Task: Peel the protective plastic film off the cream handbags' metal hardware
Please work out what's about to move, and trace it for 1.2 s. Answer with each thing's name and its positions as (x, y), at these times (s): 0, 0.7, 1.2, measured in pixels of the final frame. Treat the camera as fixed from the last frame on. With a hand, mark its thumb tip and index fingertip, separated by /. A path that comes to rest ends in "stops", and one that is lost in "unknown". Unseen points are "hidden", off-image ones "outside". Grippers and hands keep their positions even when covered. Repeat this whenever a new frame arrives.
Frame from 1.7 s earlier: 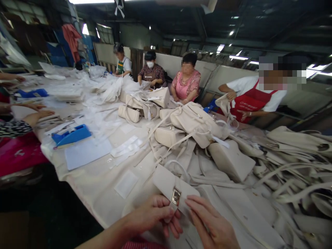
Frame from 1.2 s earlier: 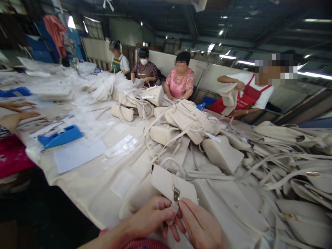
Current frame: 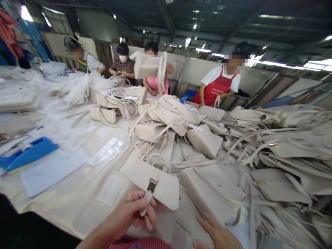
cream handbag with gold clasp and strap: (153, 187) (153, 192) (147, 196)
left hand: (151, 198)/(153, 205) (145, 218)/(135, 235) (190, 204)/(188, 206)
right hand: (198, 235)/(198, 227) (189, 194)/(181, 189) (196, 205)/(191, 206)

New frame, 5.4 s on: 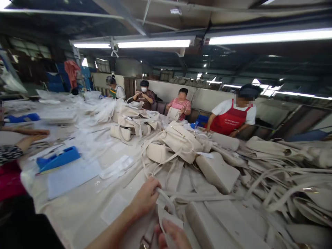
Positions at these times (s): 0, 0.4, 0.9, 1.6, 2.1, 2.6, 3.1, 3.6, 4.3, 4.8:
cream handbag with gold clasp and strap: (148, 230) (143, 220) (139, 238) (140, 247) (143, 248) outside (138, 247) (148, 244) (143, 245) (161, 230)
left hand: (155, 195)/(161, 192) (161, 186)/(161, 188) (155, 210)/(158, 218) (155, 226)/(157, 219) (156, 222)/(156, 215) (155, 235)/(163, 221) (155, 218)/(153, 210) (146, 220)/(150, 225) (149, 215)/(152, 219) (158, 209)/(155, 219)
right hand: (159, 217)/(157, 225) (157, 200)/(159, 197) unknown

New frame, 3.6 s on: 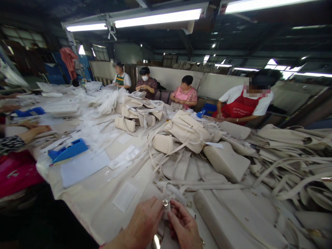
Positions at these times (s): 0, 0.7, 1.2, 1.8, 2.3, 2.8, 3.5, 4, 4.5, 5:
cream handbag with gold clasp and strap: (162, 234) (158, 234) (176, 222) (181, 207) (183, 221) (176, 228) (149, 230) (145, 230) (151, 230) (153, 220)
translucent white wrapping sheet: hidden hidden hidden outside outside outside (162, 212) (158, 212) (164, 215) (164, 215)
left hand: (159, 211)/(163, 215) (161, 206)/(164, 209) (171, 203)/(168, 211) (185, 171)/(182, 172) (178, 196)/(175, 186) (174, 198)/(168, 201) (158, 215)/(156, 206) (154, 196)/(156, 195) (158, 220)/(163, 205) (161, 216)/(158, 209)
right hand: (169, 211)/(167, 202) (162, 212)/(161, 207) outside outside outside (212, 241)/(208, 244) (165, 195)/(164, 196) (166, 189)/(166, 190) (168, 190)/(167, 191) (171, 186)/(168, 184)

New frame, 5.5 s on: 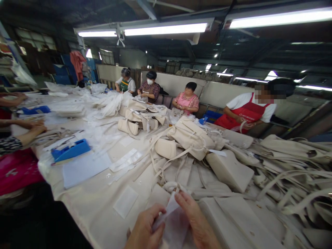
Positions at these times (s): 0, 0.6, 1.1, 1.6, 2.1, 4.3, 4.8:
cream handbag with gold clasp and strap: (160, 221) (163, 227) (163, 228) (165, 231) (163, 235) (178, 221) (170, 224)
translucent white wrapping sheet: (172, 220) (169, 218) (181, 219) (182, 218) (187, 219) (181, 210) (167, 215)
left hand: (164, 225)/(167, 219) (171, 209)/(171, 211) (181, 208)/(172, 204) (184, 209)/(174, 206) (183, 213)/(179, 210) (179, 179)/(184, 189) (173, 208)/(171, 209)
right hand: (175, 197)/(172, 193) (175, 190)/(175, 190) (188, 210)/(190, 215) (177, 220)/(183, 229) (184, 218)/(186, 233) unknown

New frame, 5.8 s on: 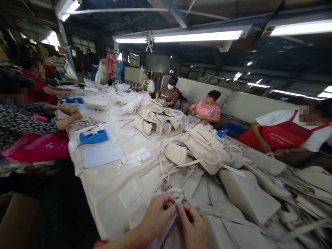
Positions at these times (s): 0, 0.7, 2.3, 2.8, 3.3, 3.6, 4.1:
cream handbag with gold clasp and strap: (169, 235) (162, 236) hidden (185, 233) (180, 229) (173, 228) (173, 229)
translucent white wrapping sheet: (167, 225) (166, 226) hidden (173, 206) (178, 209) (176, 212) (168, 216)
small piece of clear tape: hidden hidden outside outside outside (180, 208) (178, 207)
left hand: (176, 209)/(177, 210) (169, 224)/(165, 224) unknown
right hand: (177, 204)/(178, 214) (181, 195)/(180, 197) unknown

